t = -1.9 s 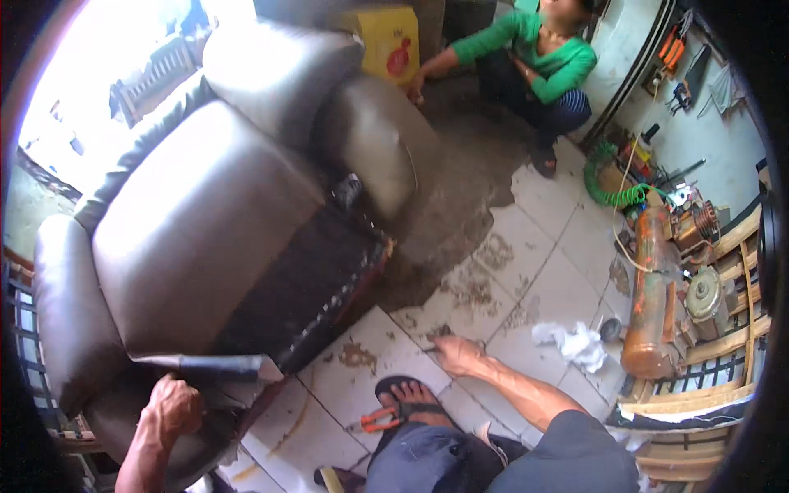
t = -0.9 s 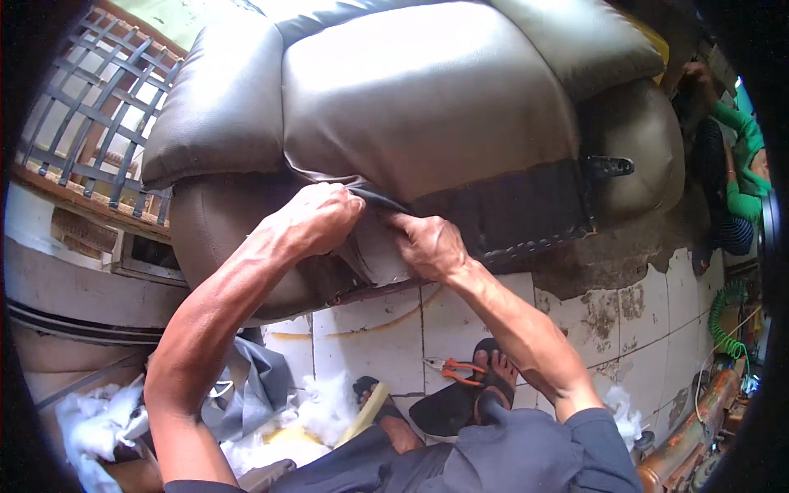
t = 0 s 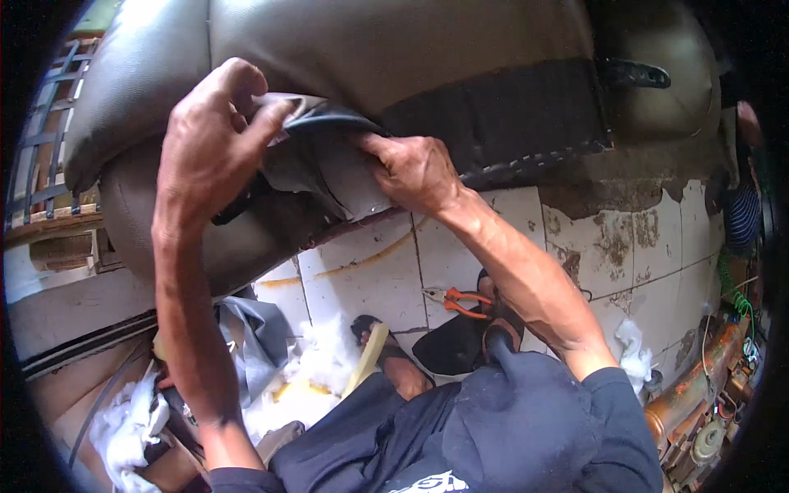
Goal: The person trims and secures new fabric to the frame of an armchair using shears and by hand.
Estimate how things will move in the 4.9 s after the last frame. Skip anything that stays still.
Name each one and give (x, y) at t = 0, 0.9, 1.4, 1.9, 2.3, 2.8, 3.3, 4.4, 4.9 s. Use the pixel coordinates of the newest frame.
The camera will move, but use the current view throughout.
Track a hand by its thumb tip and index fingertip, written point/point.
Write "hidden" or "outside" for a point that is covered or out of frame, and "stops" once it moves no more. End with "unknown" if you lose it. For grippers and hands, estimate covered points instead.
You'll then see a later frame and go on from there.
orange-handled shears: hidden hidden hidden hidden (639, 248) (610, 268) (550, 286) (558, 283) (465, 304)
brown and black upholstery fabric flap: (323, 126) (297, 159) (303, 166) (323, 154) (327, 157) (333, 150) (348, 178) (335, 156) (342, 154)
left hand: (289, 114)/(260, 92) (223, 161)/(244, 115) (210, 156)/(239, 111) (249, 145)/(261, 111) (238, 157)/(248, 127) (256, 148)/(268, 116) (280, 160)/(306, 129) (299, 183)/(300, 163) (291, 185)/(302, 158)
right hand: (377, 159)/(359, 144) (473, 240)/(464, 217) (551, 321)/(553, 308) (522, 303)/(520, 298) (465, 299)/(459, 289) (611, 280)/(618, 257) (566, 285)/(573, 270) (574, 299)/(581, 285) (487, 299)/(467, 265)

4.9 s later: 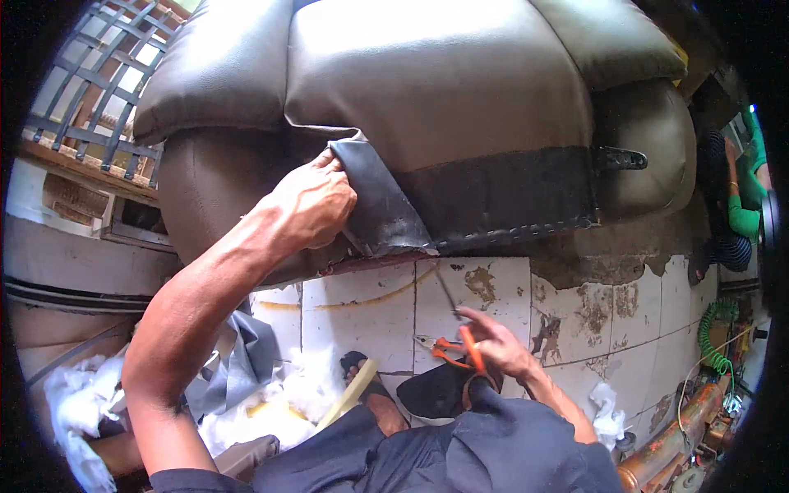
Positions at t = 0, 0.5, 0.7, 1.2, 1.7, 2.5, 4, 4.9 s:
orange-handled shears: (464, 333) (382, 305) (377, 293) (365, 278) (363, 235) (364, 223) (484, 355) (417, 244)
brown and black upholstery fabric flap: (376, 200) (381, 198) (384, 195) (373, 199) (360, 185) (350, 174) (353, 214) (341, 221)
left hand: (327, 215)/(341, 194) (325, 220)/(324, 220) (327, 217)/(327, 221) (318, 218)/(319, 219) (308, 193)/(320, 189) (282, 182)/(291, 181) (270, 198)/(280, 177) (263, 219)/(266, 215)
right hand: (475, 347)/(461, 316) (381, 307)/(380, 313) (376, 287)/(376, 310) (364, 254)/(374, 302) (357, 203)/(366, 243) (350, 189)/(354, 217) (463, 358)/(468, 343) (395, 281)/(406, 224)

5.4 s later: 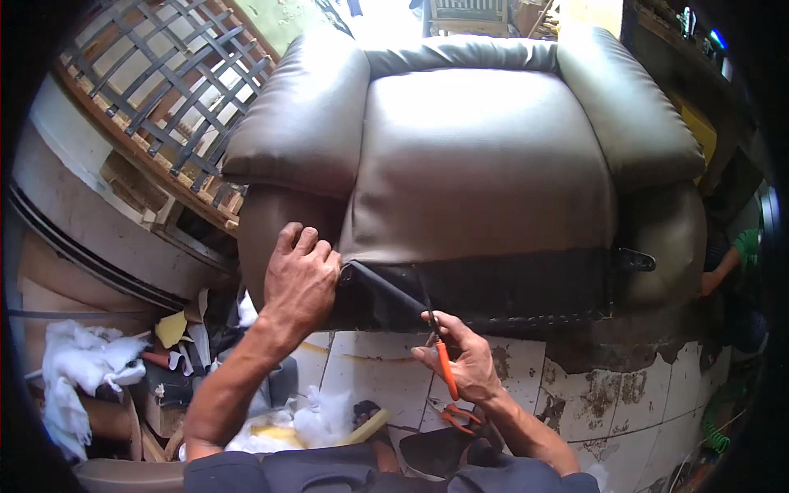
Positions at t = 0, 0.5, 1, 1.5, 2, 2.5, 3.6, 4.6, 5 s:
orange-handled shears: (440, 348) (449, 354) (447, 365) (451, 368) (428, 373) (430, 360) (395, 353) (436, 332) (399, 352)
brown and black upholstery fabric flap: (380, 288) (395, 287) (405, 284) (404, 286) (393, 291) (395, 276) (404, 291) (422, 273) (424, 281)
left hand: (329, 269)/(328, 263) (376, 321)/(349, 295) (377, 296)/(371, 286) (374, 301)/(365, 293) (362, 294)/(348, 256) (350, 253)/(366, 215) (346, 257)/(356, 249) (363, 253)/(372, 249) (361, 257)/(370, 253)
right hand: (416, 356)/(427, 314) (425, 366)/(434, 327) (429, 378)/(433, 340) (433, 385)/(434, 348) (410, 382)/(415, 351) (410, 369)/(415, 338) (375, 352)/(373, 346) (430, 319)/(421, 318) (388, 339)/(382, 340)

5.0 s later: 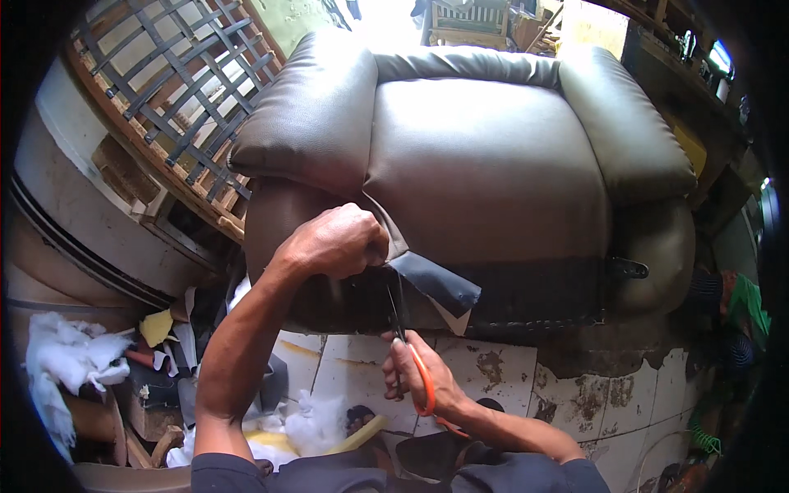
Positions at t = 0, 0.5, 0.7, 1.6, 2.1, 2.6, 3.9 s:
orange-handled shears: (408, 354) (409, 330) (413, 334) (420, 362) (423, 387) (435, 388) (435, 388)
brown and black upholstery fabric flap: (432, 283) (434, 284) (433, 284) (415, 289) (403, 294) (394, 261) (391, 285)
left hand: (368, 258)/(377, 255) (369, 260)/(380, 258) (364, 260)/(379, 260) (356, 248)/(373, 240) (355, 250)/(373, 241) (348, 261)/(358, 254) (345, 260)/(352, 250)
right hand: (396, 341)/(386, 343) (397, 315)/(386, 322) (399, 320)/(390, 326) (400, 371)/(403, 354) (417, 377)/(423, 362) (399, 279)/(389, 252) (391, 285)/(402, 262)

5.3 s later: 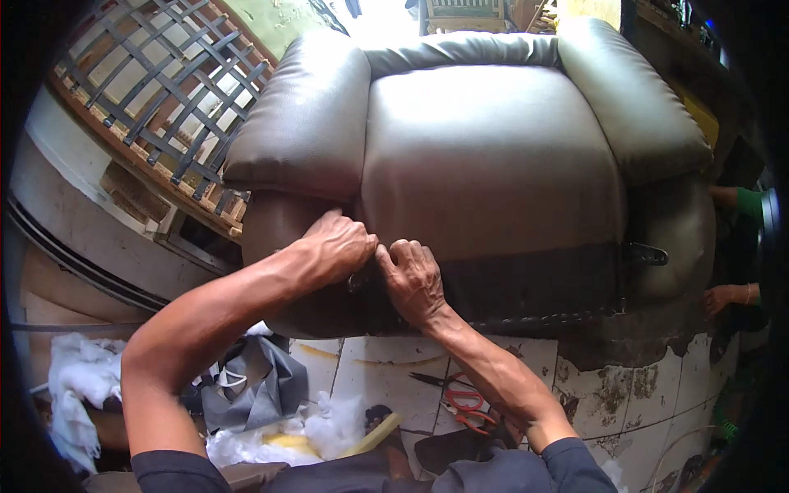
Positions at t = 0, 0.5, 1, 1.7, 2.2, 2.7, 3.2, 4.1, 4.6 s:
brown and black upholstery fabric flap: (382, 269) (377, 276) (376, 264) (388, 256) (391, 258) (380, 249) (391, 243) (405, 226) (407, 217)
left hand: (352, 256)/(356, 249) (343, 273)/(348, 270) (369, 334)/(371, 313) (393, 293)/(375, 262) (387, 291)/(380, 270) (385, 289)/(377, 252) (392, 282)/(391, 260) (343, 271)/(363, 227) (385, 275)/(375, 262)
right hand: (391, 264)/(384, 253) (397, 273)/(382, 253) (409, 270)/(385, 250) (421, 269)/(395, 246) (417, 262)/(391, 244) (408, 253)/(391, 238) (410, 251)/(398, 236) (444, 214)/(440, 203) (442, 209)/(437, 201)

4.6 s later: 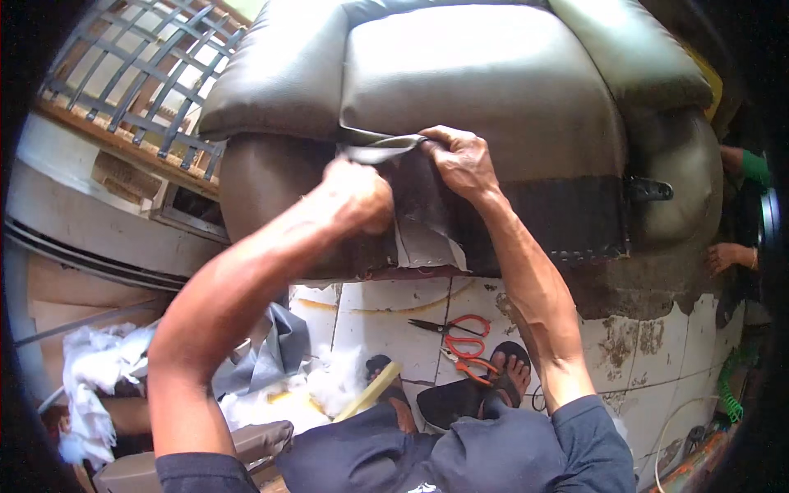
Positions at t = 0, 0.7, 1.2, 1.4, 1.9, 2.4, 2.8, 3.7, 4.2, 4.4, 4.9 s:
orange-handled shears: (454, 332) (454, 332) (454, 332) (454, 332) (452, 329) (436, 352) (424, 252) (398, 198) (403, 206) (401, 209) (507, 350)
brown and black upholstery fabric flap: (392, 155) (398, 155) (377, 172) (390, 175) (397, 200) (426, 190) (409, 178) (410, 166) (401, 171) (393, 174) (387, 219)
left hand: (374, 216)/(364, 204) (326, 167)/(321, 162) (328, 199)/(323, 193) (334, 209)/(329, 211) (354, 166)/(346, 166) (364, 134)/(357, 136) (351, 165)/(356, 155) (351, 165)/(358, 154) (344, 200)/(342, 197) (339, 214)/(340, 213) (365, 327)/(359, 320)
right hand: (427, 144)/(423, 137) (422, 148)/(417, 139) (407, 161)/(407, 154) (412, 167)/(413, 161) (453, 355)/(449, 330) (450, 359)/(442, 351) (402, 243)/(420, 245) (372, 184)/(403, 211) (386, 201)/(410, 215) (382, 204)/(407, 220) (497, 358)/(503, 337)

